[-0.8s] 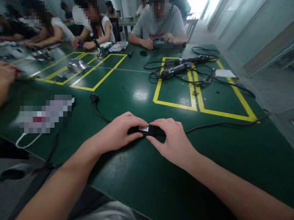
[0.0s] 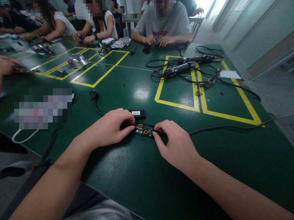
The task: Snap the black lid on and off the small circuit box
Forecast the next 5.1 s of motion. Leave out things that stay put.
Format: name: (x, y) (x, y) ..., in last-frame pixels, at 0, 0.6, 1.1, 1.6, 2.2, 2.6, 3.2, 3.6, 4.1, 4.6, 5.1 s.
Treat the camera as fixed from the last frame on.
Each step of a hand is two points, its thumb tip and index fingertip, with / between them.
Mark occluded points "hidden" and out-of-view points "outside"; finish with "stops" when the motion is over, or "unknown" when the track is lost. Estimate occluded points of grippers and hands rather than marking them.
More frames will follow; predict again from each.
black lid with white label: (137, 114) (137, 114) (137, 114) (135, 112) (146, 128) (145, 128) (138, 114) (138, 116) stops
left hand: (135, 126)/(133, 127) (131, 125)/(133, 126) (132, 118)/(140, 115) (132, 116)/(138, 112) (141, 132)/(150, 129) (140, 132)/(149, 118) (134, 119)/(138, 112) (134, 122)/(134, 123) (134, 127)/(133, 128) stops
right hand: (156, 131)/(154, 134) (158, 131)/(156, 133) (158, 131)/(157, 135) (157, 136)/(156, 120) (151, 134)/(151, 127) (151, 134)/(152, 128) (154, 132)/(155, 129) (155, 132)/(154, 133) (156, 131)/(154, 133) (160, 133)/(156, 133) (161, 133)/(155, 136)

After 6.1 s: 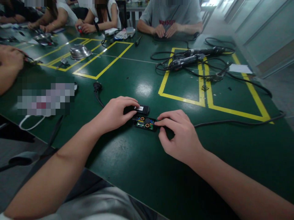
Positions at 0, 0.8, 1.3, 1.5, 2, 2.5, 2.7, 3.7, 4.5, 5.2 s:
black lid with white label: (141, 109) (147, 122) (146, 122) (147, 120) (143, 111) (143, 111) (143, 111) (143, 111) (143, 109) (146, 122)
left hand: (135, 112)/(139, 109) (141, 126)/(147, 119) (143, 127)/(149, 118) (143, 126)/(150, 114) (138, 113)/(137, 116) (136, 123)/(135, 123) (137, 120)/(136, 121) (134, 119)/(134, 121) (134, 112)/(143, 110) (142, 126)/(148, 119)
right hand: (161, 128)/(154, 128) (154, 129)/(153, 119) (153, 127)/(153, 120) (154, 128)/(155, 117) (157, 126)/(157, 129) (157, 126)/(156, 129) (159, 125)/(157, 127) (160, 124)/(157, 128) (159, 126)/(156, 126) (153, 131)/(153, 118)

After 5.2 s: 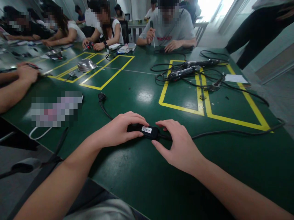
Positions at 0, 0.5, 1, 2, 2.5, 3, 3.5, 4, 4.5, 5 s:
black lid with white label: (148, 131) (149, 131) (152, 132) (153, 133) (152, 121) (142, 116) stops
small black circuit box with cable: (148, 136) (149, 136) (152, 136) (152, 137) (157, 134) (151, 132) stops
left hand: (144, 135)/(150, 128) (144, 135)/(150, 129) (150, 137)/(154, 130) (150, 140)/(156, 128) (149, 126)/(153, 120) (141, 123)/(140, 125) (139, 131)/(138, 131) (135, 129)/(138, 131) (137, 128)/(137, 132) (137, 117)/(142, 112)
right hand: (155, 140)/(155, 127) (154, 139)/(154, 127) (157, 137)/(157, 131) (156, 139)/(157, 130) (155, 136)/(160, 123) (164, 136)/(162, 136) (161, 135)/(160, 137) (165, 136)/(161, 138) stops

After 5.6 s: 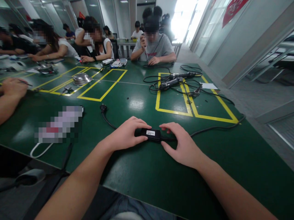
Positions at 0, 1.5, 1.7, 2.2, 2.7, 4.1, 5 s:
black lid with white label: (152, 133) (146, 124) (146, 124) (146, 124) (146, 124) (154, 132) (145, 124)
left hand: (147, 139)/(153, 130) (141, 136)/(140, 137) (142, 137)/(140, 137) (139, 134)/(142, 135) (140, 132)/(144, 133) (151, 137)/(153, 129) (140, 136)/(136, 136)
right hand: (163, 142)/(159, 130) (162, 138)/(161, 140) (162, 138)/(161, 141) (165, 138)/(161, 139) (164, 138)/(162, 141) (159, 141)/(158, 131) (164, 139)/(164, 141)

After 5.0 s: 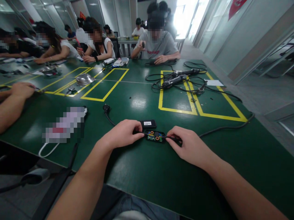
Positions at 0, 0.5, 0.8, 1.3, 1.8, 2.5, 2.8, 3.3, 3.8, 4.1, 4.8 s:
black lid with white label: (148, 123) (148, 123) (148, 123) (148, 123) (148, 122) (154, 134) (155, 134) (154, 134) (148, 122) stops
left hand: (142, 135)/(139, 136) (142, 135)/(141, 135) (142, 133)/(142, 134) (141, 134)/(142, 136) (144, 125)/(148, 119) (150, 138)/(154, 131) (150, 138)/(154, 131) (151, 139)/(154, 132) (143, 126)/(142, 124) (144, 130)/(142, 131) (142, 132)/(144, 136)
right hand: (167, 138)/(167, 140) (166, 136)/(165, 138) (168, 136)/(166, 138) (167, 138)/(166, 142) (167, 137)/(165, 138) (161, 141)/(159, 133) (161, 140)/(160, 134) (160, 140)/(159, 134) (164, 140)/(163, 133) (167, 139)/(166, 138) (167, 138)/(164, 140)

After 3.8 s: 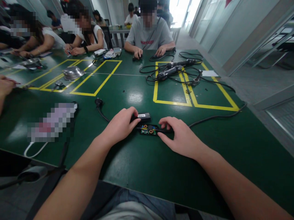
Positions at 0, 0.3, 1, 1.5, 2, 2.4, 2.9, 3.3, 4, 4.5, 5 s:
black lid with white label: (143, 116) (143, 118) (143, 118) (143, 118) (143, 118) (141, 116) (151, 128) (152, 128) (152, 129) (152, 128) (142, 118)
left hand: (139, 121)/(137, 119) (139, 125)/(138, 125) (137, 127)/(139, 130) (137, 127)/(139, 130) (139, 127)/(139, 130) (138, 121)/(142, 116) (146, 134)/(154, 126) (148, 134)/(156, 128) (148, 134)/(156, 130) (148, 133)/(154, 126) (139, 122)/(139, 122)
right hand: (160, 134)/(159, 127) (163, 132)/(161, 132) (163, 131)/(159, 133) (163, 131)/(160, 133) (163, 132)/(162, 134) (163, 132)/(162, 133) (162, 136)/(157, 123) (157, 135)/(156, 128) (157, 135)/(157, 129) (156, 134)/(156, 127) (163, 132)/(163, 133)

